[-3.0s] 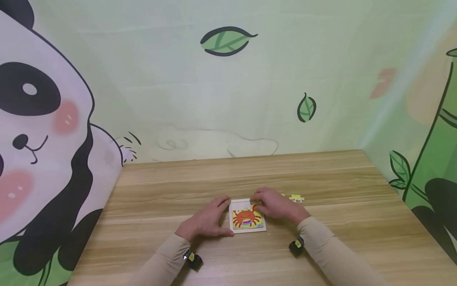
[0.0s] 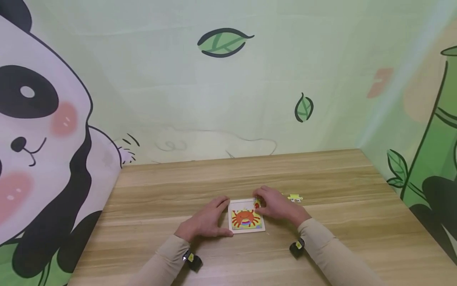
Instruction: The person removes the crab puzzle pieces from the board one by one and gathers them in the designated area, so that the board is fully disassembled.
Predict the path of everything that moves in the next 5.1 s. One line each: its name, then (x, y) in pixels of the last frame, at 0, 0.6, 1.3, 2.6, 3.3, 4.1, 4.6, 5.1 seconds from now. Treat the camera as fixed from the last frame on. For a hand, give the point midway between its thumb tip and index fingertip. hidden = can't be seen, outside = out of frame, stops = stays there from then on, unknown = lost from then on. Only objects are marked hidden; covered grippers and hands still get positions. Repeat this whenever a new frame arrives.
yellow corner puzzle piece with red crab claw: (258, 203) (259, 203) (266, 197) (287, 191) (300, 193) (308, 197) (311, 197) (312, 197)
right hand: (249, 199) (250, 198) (257, 194) (277, 187) (289, 189) (297, 193) (300, 193) (302, 194)

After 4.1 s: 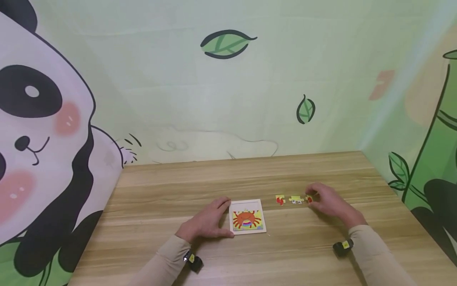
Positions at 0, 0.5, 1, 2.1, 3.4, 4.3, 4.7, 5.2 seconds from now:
right hand: (298, 195) (301, 195) (303, 195) (303, 197) (288, 193) (267, 197) (257, 198) (249, 201)

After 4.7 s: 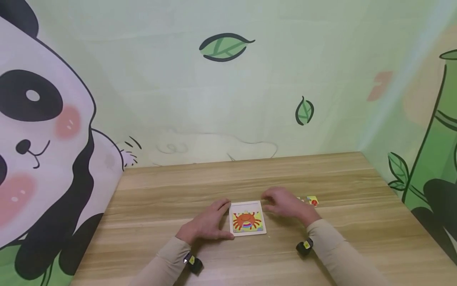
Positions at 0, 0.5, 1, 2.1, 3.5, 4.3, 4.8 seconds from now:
right hand: (257, 199) (249, 203) (244, 206) (234, 212) stops

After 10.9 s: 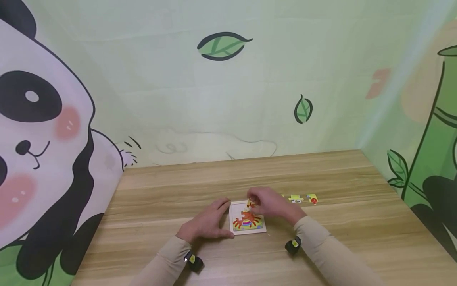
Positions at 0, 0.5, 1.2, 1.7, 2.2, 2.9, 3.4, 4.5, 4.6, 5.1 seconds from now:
yellow edge puzzle piece with orange crab legs: (252, 203) (262, 203) (274, 203) (285, 207) (287, 211) (287, 216) (286, 217) (284, 217) stops
right hand: (244, 201) (253, 200) (265, 199) (275, 203) (278, 206) (277, 210) (278, 213) (277, 213) stops

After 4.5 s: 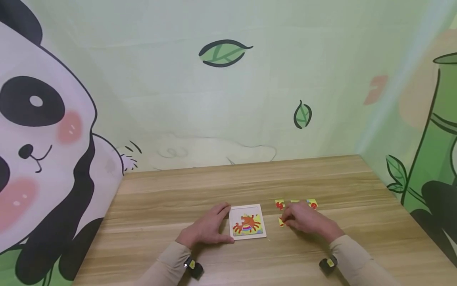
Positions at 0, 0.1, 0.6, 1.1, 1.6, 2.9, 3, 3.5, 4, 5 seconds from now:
right hand: (277, 217) (277, 217) (275, 214) (269, 212) (261, 211) (244, 213) (243, 213) (240, 213) stops

